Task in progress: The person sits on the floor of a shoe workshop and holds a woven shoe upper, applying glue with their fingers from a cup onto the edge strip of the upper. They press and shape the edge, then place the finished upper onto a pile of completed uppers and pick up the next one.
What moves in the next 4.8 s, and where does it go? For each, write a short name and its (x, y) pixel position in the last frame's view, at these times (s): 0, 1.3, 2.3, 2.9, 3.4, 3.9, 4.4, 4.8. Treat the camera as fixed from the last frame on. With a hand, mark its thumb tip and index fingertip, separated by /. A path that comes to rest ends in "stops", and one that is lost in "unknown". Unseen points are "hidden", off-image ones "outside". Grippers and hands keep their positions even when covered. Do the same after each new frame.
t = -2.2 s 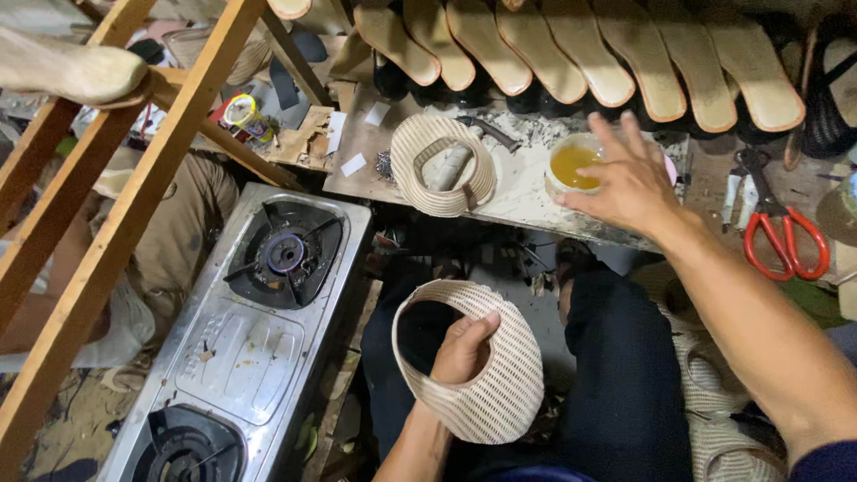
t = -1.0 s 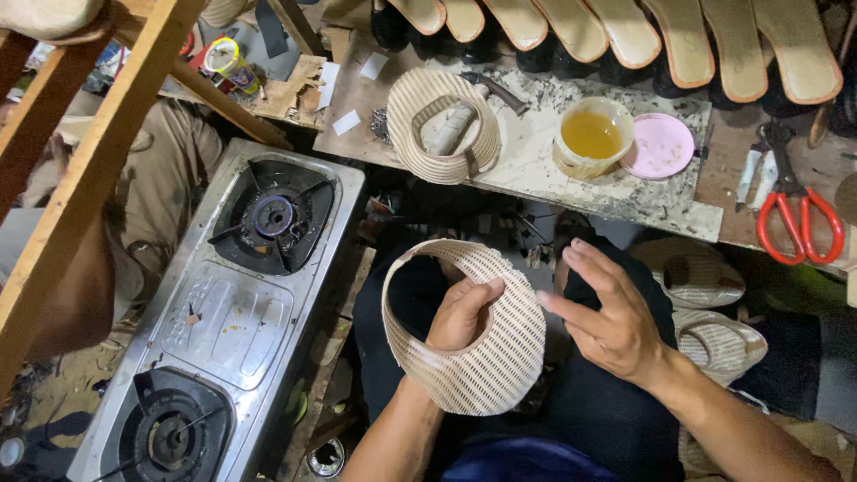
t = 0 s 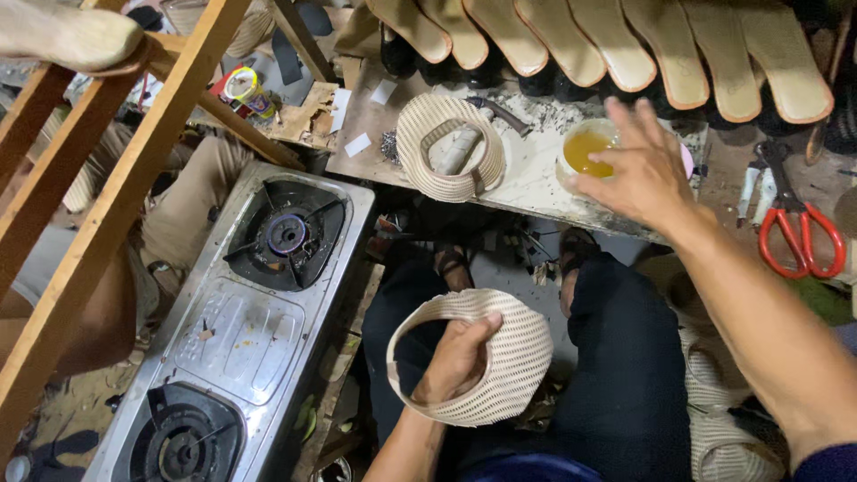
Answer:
beige woven shoe upper: (502, 368) (501, 374) (493, 385) (506, 382) (494, 383) (502, 388) (494, 384) (482, 371)
left hand: (497, 319)/(517, 316) (505, 323)/(524, 307) (501, 336)/(519, 326) (498, 318)/(509, 322) (486, 329)/(503, 312) (502, 339)/(520, 327) (494, 348)/(485, 328) (500, 315)/(502, 296)
right hand: (577, 184)/(593, 156) (551, 330)/(540, 288) (564, 321)/(524, 304) (545, 239)/(547, 211) (577, 229)/(587, 229) (566, 303)/(526, 290) (556, 316)/(525, 298) (530, 336)/(538, 264)

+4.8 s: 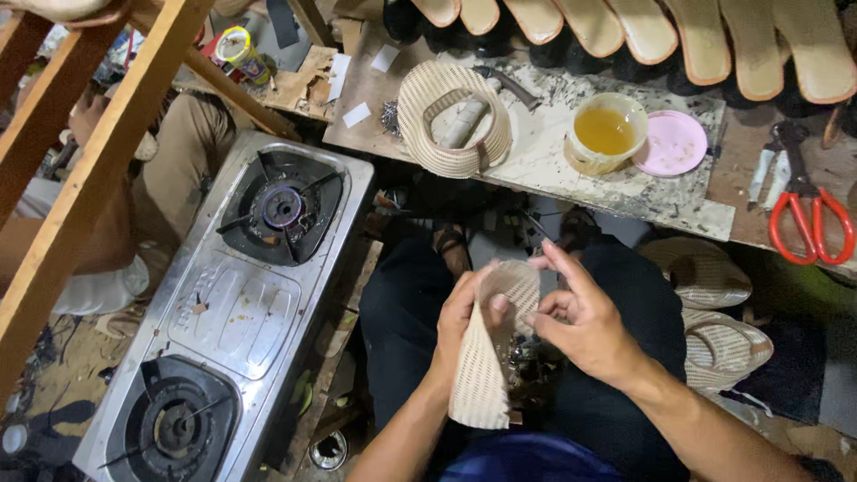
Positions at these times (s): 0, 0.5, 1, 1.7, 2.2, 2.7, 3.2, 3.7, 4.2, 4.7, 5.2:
beige woven shoe upper: (482, 351) (503, 356) (513, 349) (510, 347) (504, 338) (504, 339) (513, 330) (507, 329) (497, 318) stops
left hand: (503, 294)/(505, 274) (490, 298)/(503, 289) (494, 302)/(507, 283) (499, 301)/(510, 301) (496, 285)/(505, 281) (496, 301)/(499, 288) (504, 293)/(510, 281) (498, 292)/(505, 283) (488, 285)/(503, 283) (493, 291)/(499, 310) (489, 288)/(505, 306)
right hand: (532, 316)/(544, 242) (582, 171)/(605, 128) (548, 286)/(531, 256) (564, 292)/(537, 267) (531, 318)/(530, 261) (597, 173)/(613, 158) (560, 287)/(538, 257) (559, 310)/(535, 281) (534, 325)/(544, 253) (588, 172)/(602, 123) (566, 284)/(559, 262)

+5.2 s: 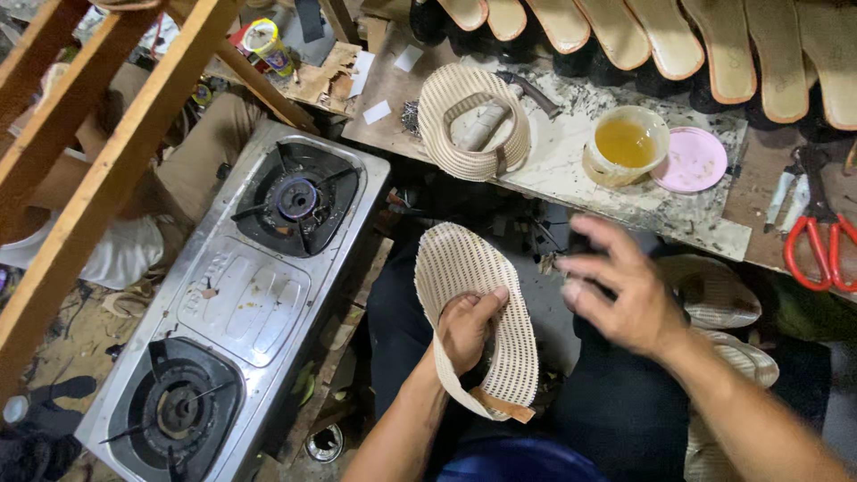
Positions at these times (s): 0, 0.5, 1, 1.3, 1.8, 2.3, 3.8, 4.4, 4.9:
beige woven shoe upper: (498, 321) (503, 296) (502, 317) (457, 291) (446, 286) (455, 280) (448, 308) (506, 318) (495, 311)
left hand: (498, 291)/(513, 310) (527, 310)/(527, 341) (510, 286)/(522, 300) (530, 301)/(538, 308) (506, 296)/(521, 302) (516, 293)/(533, 304) (499, 294)/(507, 288) (517, 293)/(528, 285) (516, 284)/(525, 279)
right hand: (576, 292)/(570, 270) (570, 333)/(546, 312) (565, 342)/(555, 320) (554, 327)/(564, 276) (620, 183)/(636, 157) (556, 328)/(534, 303) (615, 173)/(633, 166) (568, 321)/(539, 296) (559, 347)/(537, 345)

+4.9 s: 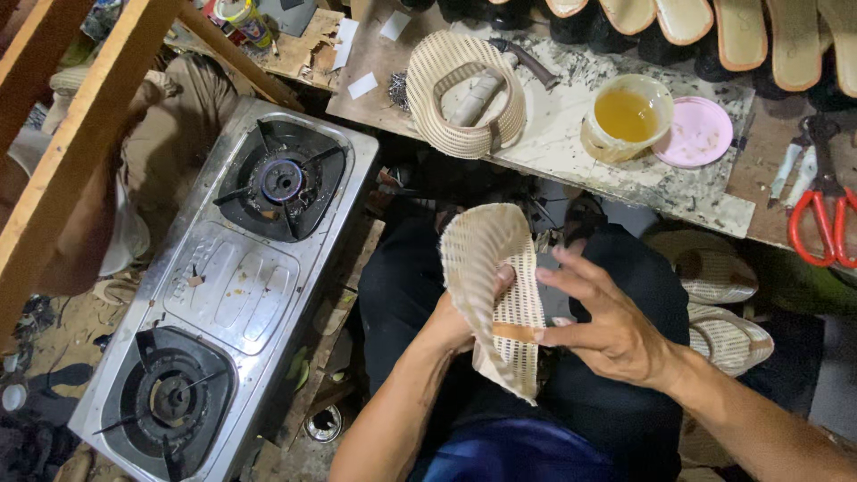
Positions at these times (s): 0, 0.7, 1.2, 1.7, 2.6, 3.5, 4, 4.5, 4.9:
beige woven shoe upper: (490, 295) (434, 333) (665, 317) outside hidden hidden hidden hidden hidden
beige woven shoe upper: (465, 95) (465, 95) (465, 95) (465, 95) (465, 95) (465, 95) (465, 95) (461, 103) (375, 266)
left hand: (511, 267)/(520, 261) (505, 273)/(519, 277) (524, 342)/(522, 336) (532, 364)/(526, 366) (559, 334)/(592, 323) (640, 401)/(654, 343) (476, 148)/(475, 166) (455, 136)/(459, 158) (425, 261)/(408, 267)
right hand: (556, 331)/(533, 330) (547, 366)/(570, 294) (745, 377)/outside outside (744, 424)/(766, 400) (692, 284)/(670, 258) (670, 279)/(661, 250) (614, 171)/(643, 128) (625, 158)/(650, 99)

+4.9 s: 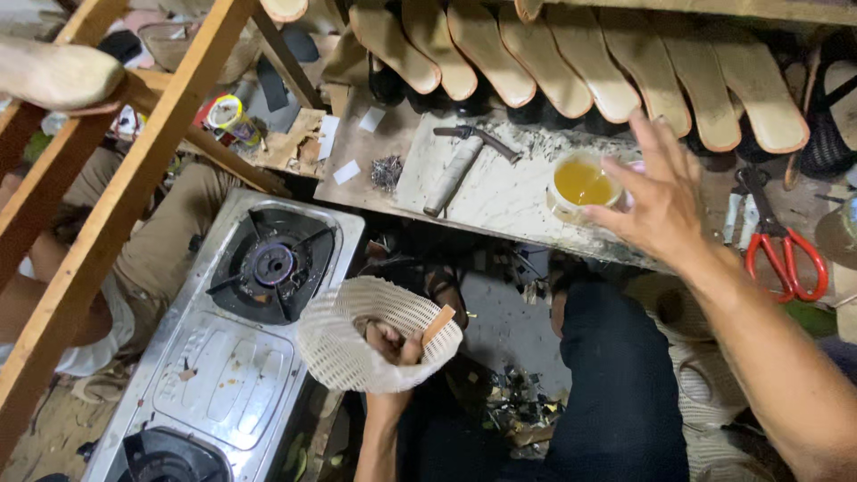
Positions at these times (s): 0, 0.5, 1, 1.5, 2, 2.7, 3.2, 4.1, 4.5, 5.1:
beige woven shoe upper: (368, 341) (426, 328) (451, 422) (460, 437) (457, 439) (421, 441) (418, 442) (476, 394) (486, 406) (489, 405)
left hand: (417, 332)/(401, 340) (444, 331)/(434, 321) (496, 329)/(511, 339) (507, 340)/(524, 355) (496, 344)/(508, 351) (428, 347)/(441, 332) (437, 342)/(449, 330) (465, 327)/(474, 314) (482, 333)/(496, 322) (477, 334)/(494, 323)
right hand: (589, 221)/(600, 170) (600, 233)/(613, 221) (553, 371)/(541, 336) (567, 368)/(534, 351) (577, 355)/(545, 340) (592, 233)/(619, 185) (563, 266)/(571, 227) (546, 336)/(538, 309) (546, 352)/(518, 332) (546, 355)/(516, 357)

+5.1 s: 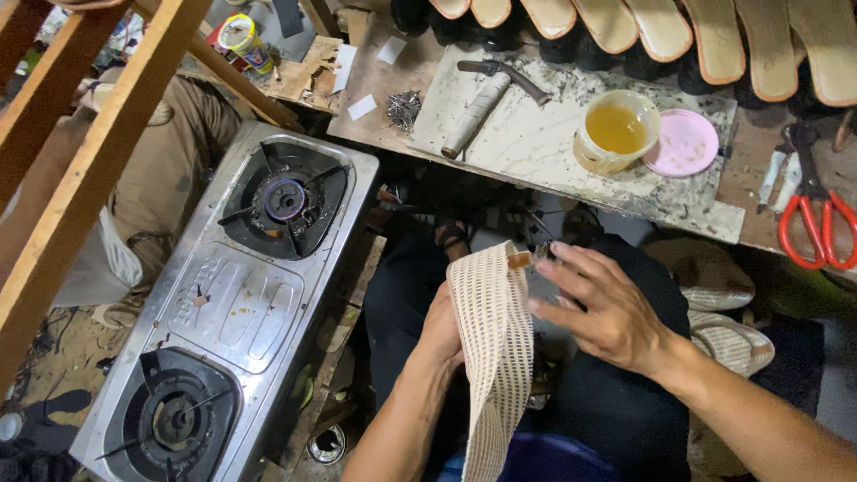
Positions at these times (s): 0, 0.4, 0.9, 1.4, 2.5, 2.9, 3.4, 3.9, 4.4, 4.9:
beige woven shoe upper: (493, 348) (488, 337) (471, 327) (501, 344) (502, 339) (469, 356) (482, 341) (486, 350) (496, 353) (478, 353)
left hand: (488, 277)/(505, 268) (464, 269)/(472, 246) (456, 271)/(469, 263) (499, 280)/(514, 269) (485, 265)/(498, 247) (484, 275)/(497, 277) (486, 269)/(502, 263) (493, 282)/(508, 273) (496, 269)/(513, 271) (500, 295)/(513, 300)
right hand: (557, 301)/(526, 299) (581, 262)/(561, 243) (592, 164)/(617, 148) (559, 299)/(526, 274) (531, 312)/(529, 249) (592, 166)/(615, 122) (558, 283)/(551, 257) (562, 312)/(536, 298) (540, 319)/(535, 266) (592, 174)/(609, 131)

